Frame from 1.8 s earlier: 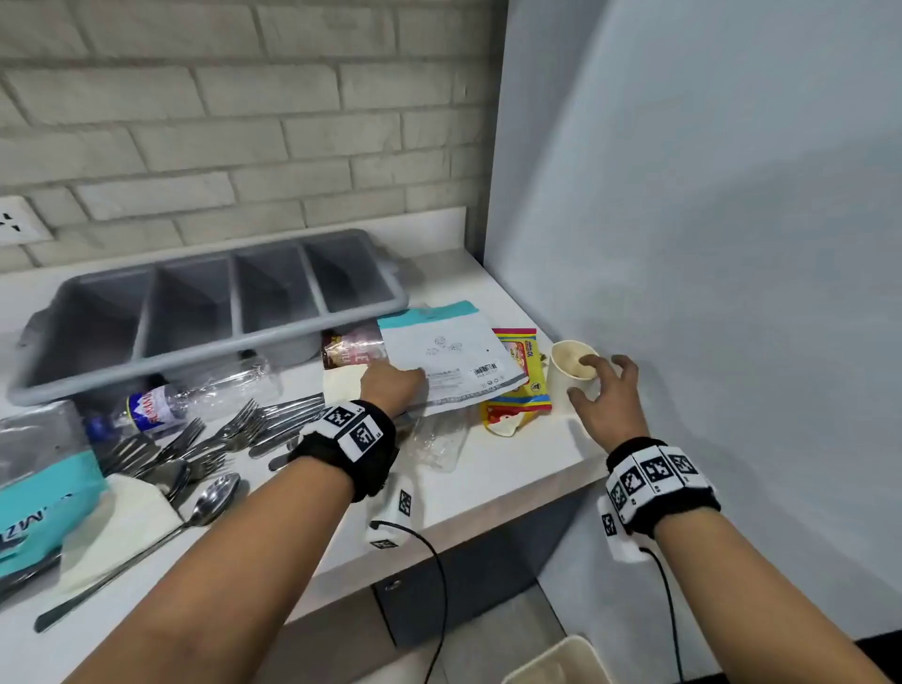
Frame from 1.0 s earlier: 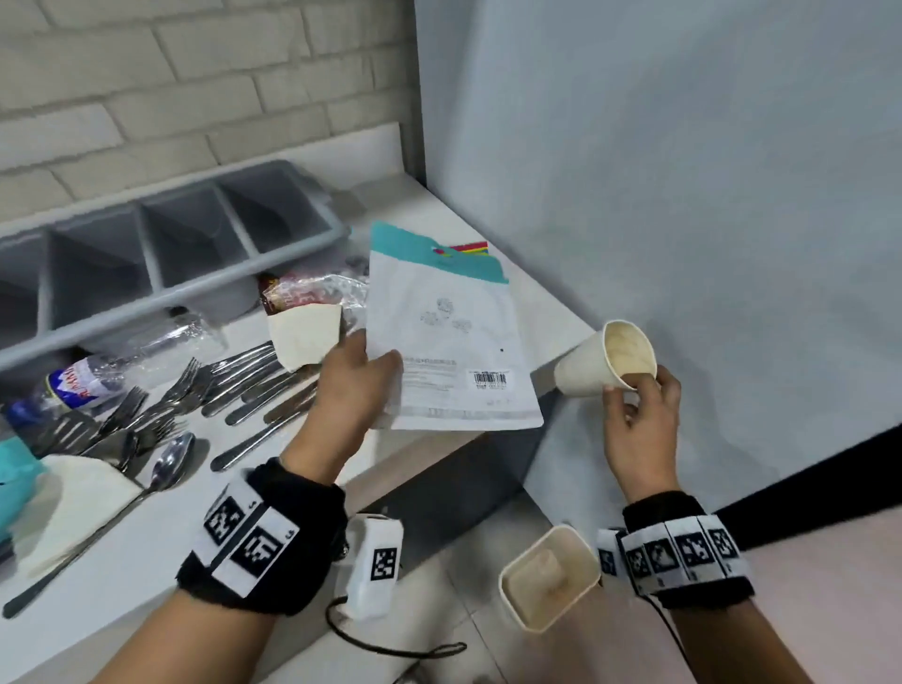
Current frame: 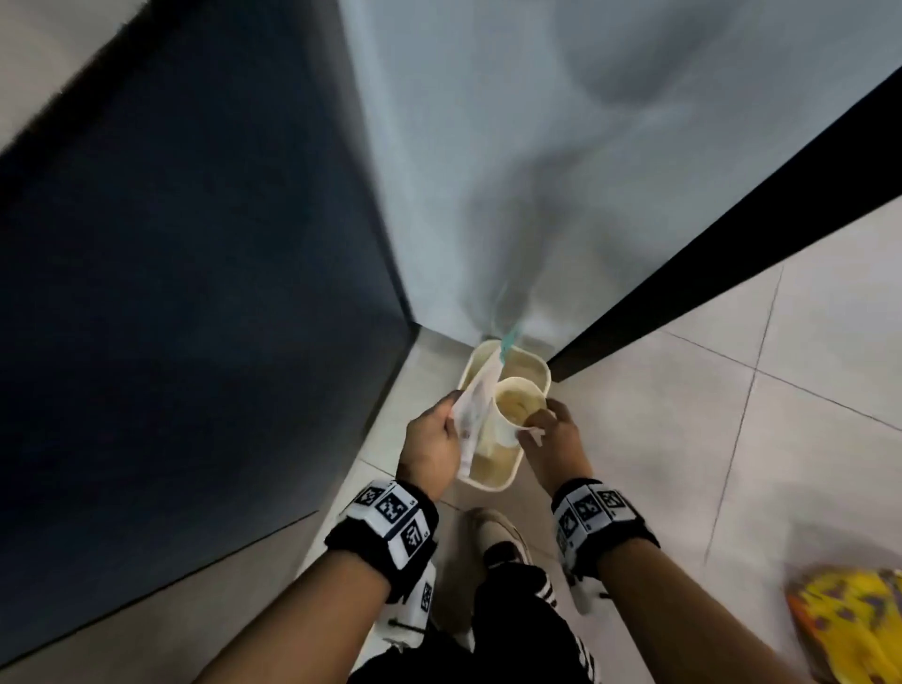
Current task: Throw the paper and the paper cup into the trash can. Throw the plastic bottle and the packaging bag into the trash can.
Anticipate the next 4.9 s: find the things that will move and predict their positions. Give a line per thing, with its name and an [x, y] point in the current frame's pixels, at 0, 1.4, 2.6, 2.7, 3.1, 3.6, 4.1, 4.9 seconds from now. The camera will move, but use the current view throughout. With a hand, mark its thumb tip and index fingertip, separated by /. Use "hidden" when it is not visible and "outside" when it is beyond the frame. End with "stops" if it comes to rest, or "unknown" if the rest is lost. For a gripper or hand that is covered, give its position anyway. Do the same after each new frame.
white pouch with teal strip: [481, 399] [487, 381] stops
white paper cup: [516, 408] [476, 464] [476, 464] [476, 464] [476, 464] [476, 464] hidden hidden
small clear bottle with blue cap: hidden hidden hidden hidden hidden [425, 456] [476, 416] [488, 406]
yellow Giggles wipes packet: hidden hidden hidden hidden hidden [560, 449] [513, 416] [478, 446]

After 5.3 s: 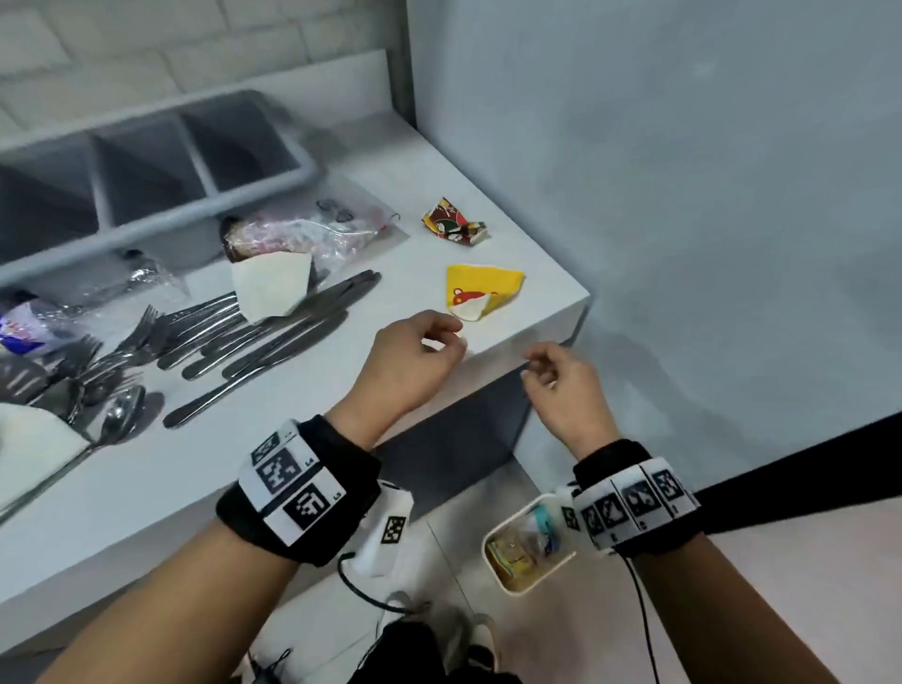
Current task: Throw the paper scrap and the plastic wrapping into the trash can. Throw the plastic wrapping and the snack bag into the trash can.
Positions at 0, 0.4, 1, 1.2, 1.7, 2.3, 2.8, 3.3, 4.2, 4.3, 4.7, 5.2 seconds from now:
cream paper scrap: [271, 283] [280, 272] [297, 250] [304, 242] [521, 474] [518, 531] hidden hidden hidden hidden hidden hidden
flattened yellow wrapper: [481, 290] [468, 288] [473, 281] [479, 293] [601, 482] [544, 560] [546, 537] stops
clear plastic bag: [327, 223] [327, 223] [327, 223] [327, 223] [327, 223] [327, 223] [327, 223] [327, 223] [351, 220] [354, 216] [354, 223] [504, 238]
crumpled brown snack wrapper: [454, 223] [454, 223] [454, 223] [454, 223] [454, 223] [454, 223] [454, 223] [454, 223] [442, 219] [443, 219] [450, 236] [540, 301]
left hand: [451, 329]/[453, 316] [324, 246]/[295, 206] [262, 270]/[253, 248] [278, 266]/[294, 238] [511, 468]/[523, 458] [511, 531]/[515, 528] [529, 533]/[529, 529] [544, 451]/[555, 445] [358, 263]/[333, 185] [351, 267]/[331, 192] [317, 240]/[318, 211] [447, 267]/[459, 263]
right hand: [524, 366]/[516, 351] [485, 309]/[476, 273] [464, 302]/[465, 292] [462, 325]/[465, 309] [587, 501]/[598, 486] [538, 561]/[551, 551] [549, 564]/[550, 554] [558, 473]/[551, 458] [458, 241]/[447, 207] [459, 247]/[448, 216] [471, 254]/[462, 245] [540, 329]/[543, 316]

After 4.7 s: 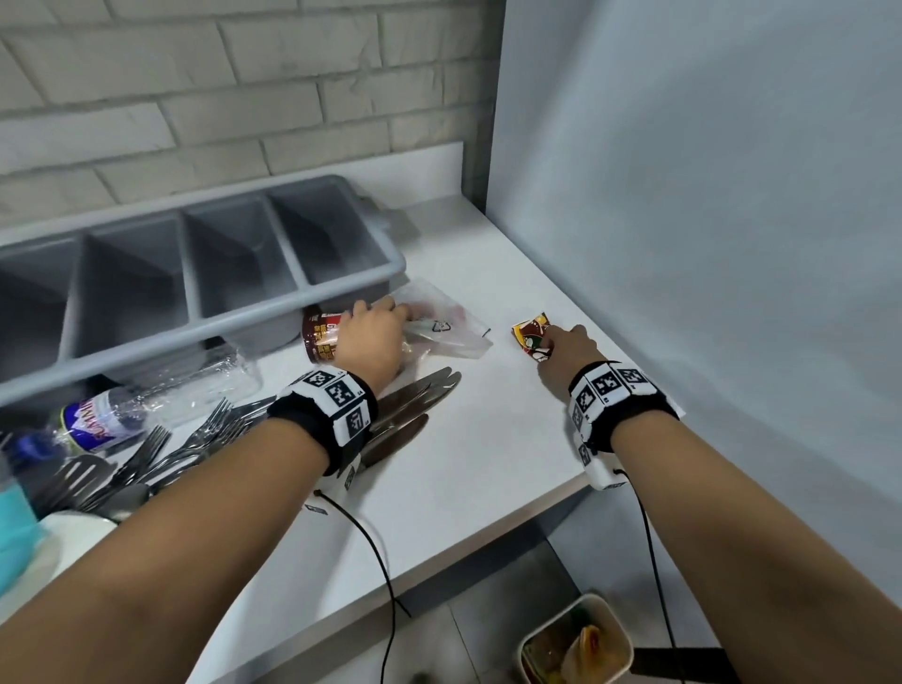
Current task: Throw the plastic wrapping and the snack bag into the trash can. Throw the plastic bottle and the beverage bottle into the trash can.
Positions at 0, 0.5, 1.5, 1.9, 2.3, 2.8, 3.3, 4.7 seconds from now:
clear plastic bag: [440, 322] [635, 380] [582, 631] [578, 653] stops
crumpled brown snack wrapper: [531, 336] [649, 431] [585, 682] [594, 678] [625, 659] stops
clear bottle with purple label: [144, 403] [144, 403] [144, 403] [144, 403] [144, 403] [144, 403] [144, 403] [249, 359]
red C2 tea bottle: [327, 333] [327, 333] [327, 333] [327, 333] [327, 333] [327, 333] [327, 333] [406, 329]
left hand: [406, 340]/[407, 309] [578, 411]/[585, 403] [568, 644]/[569, 629] [573, 658]/[569, 632] [583, 652]/[586, 639] [573, 557]/[584, 546] [225, 403]/[223, 378] [211, 387]/[207, 331]
right hand: [558, 360]/[544, 347] [654, 467]/[657, 453] outside/[595, 679] outside/[602, 672] outside/[600, 669] [591, 579]/[575, 555] [410, 404]/[400, 377] [451, 353]/[457, 309]

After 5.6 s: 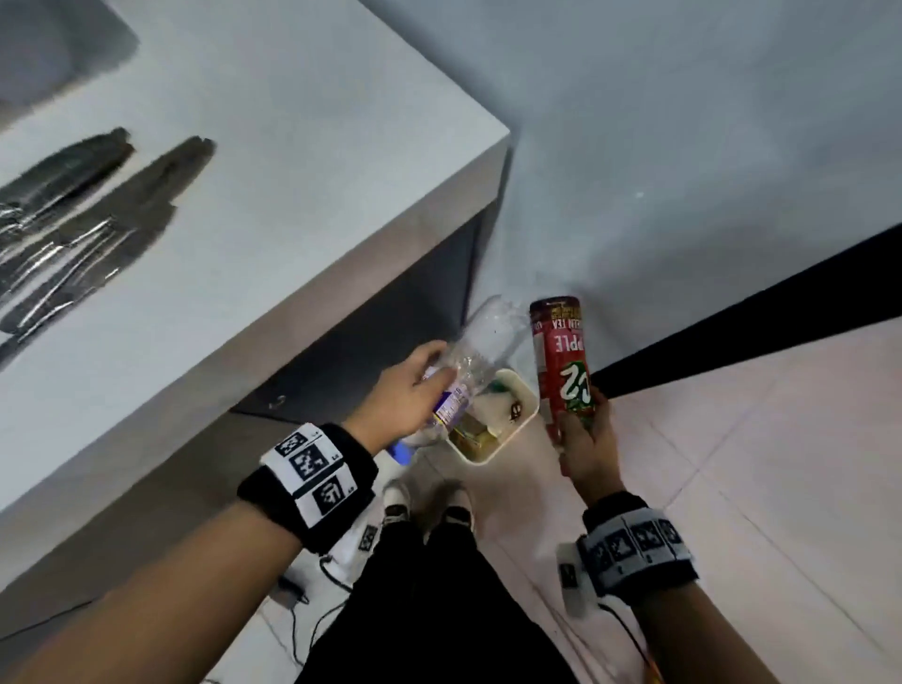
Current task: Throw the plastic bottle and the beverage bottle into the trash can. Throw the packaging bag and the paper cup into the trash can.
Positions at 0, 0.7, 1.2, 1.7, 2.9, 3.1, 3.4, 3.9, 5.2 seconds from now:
clear bottle with purple label: [465, 369] [472, 423] [482, 410] [464, 426] stops
red C2 tea bottle: [562, 367] [507, 421] [498, 419] stops
silver and teal pouch: hidden hidden hidden hidden outside outside outside outside [479, 406]
flattened white paper cup: outside outside outside outside outside outside outside outside [520, 436]
left hand: [453, 365]/[452, 347] [476, 431]/[462, 419] [471, 421]/[470, 408] [463, 393]/[466, 383] outside outside outside outside [457, 409]/[464, 393]
right hand: [560, 411]/[574, 392] [488, 441]/[509, 434] [496, 443]/[497, 439] [478, 399]/[473, 388] outside outside outside outside [537, 444]/[542, 429]

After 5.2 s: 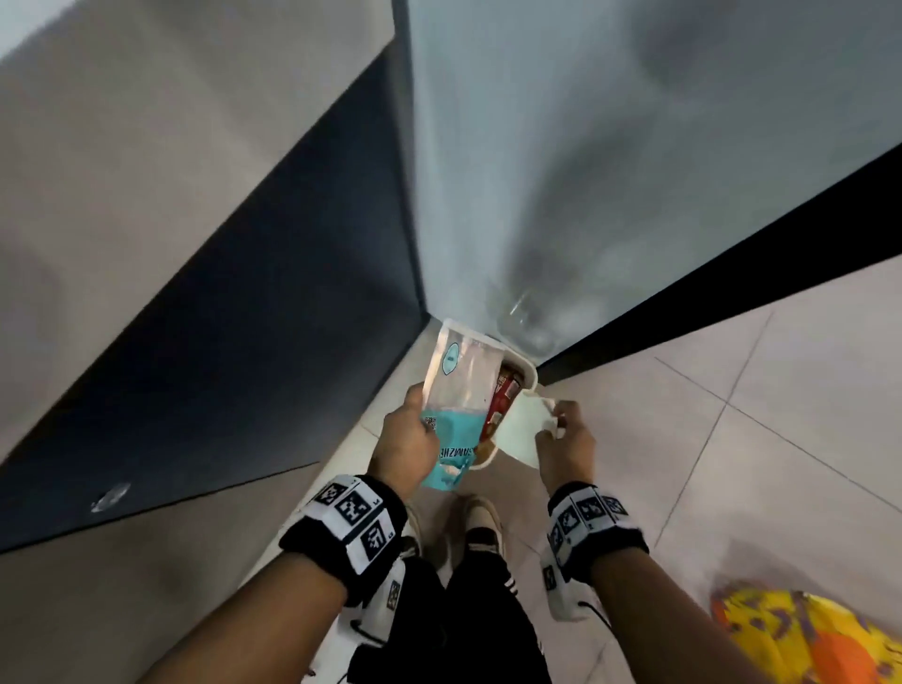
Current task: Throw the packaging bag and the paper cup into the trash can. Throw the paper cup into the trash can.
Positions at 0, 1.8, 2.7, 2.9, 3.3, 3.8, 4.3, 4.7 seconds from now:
flattened white paper cup: [524, 427] [496, 416] [496, 416] [496, 416] [496, 416] [496, 416] [496, 416] hidden

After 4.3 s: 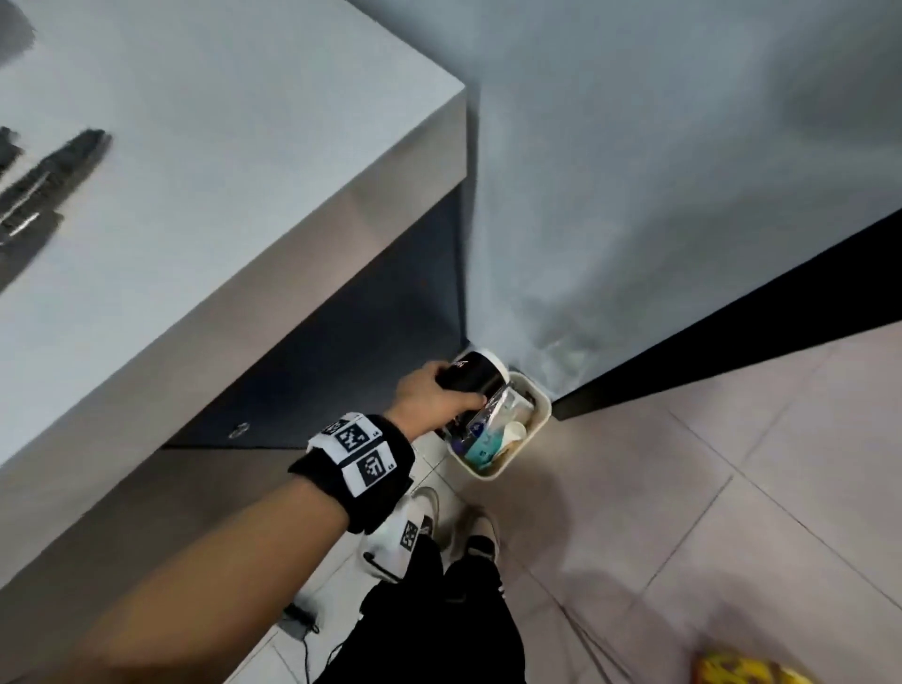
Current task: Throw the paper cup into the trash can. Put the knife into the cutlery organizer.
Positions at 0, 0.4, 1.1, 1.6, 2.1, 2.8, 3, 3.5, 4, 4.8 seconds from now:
bunch of steel table knives: [42, 197] [42, 197] [42, 197] [42, 197] [42, 197] [47, 262] [61, 260] [68, 240] [54, 220] outside

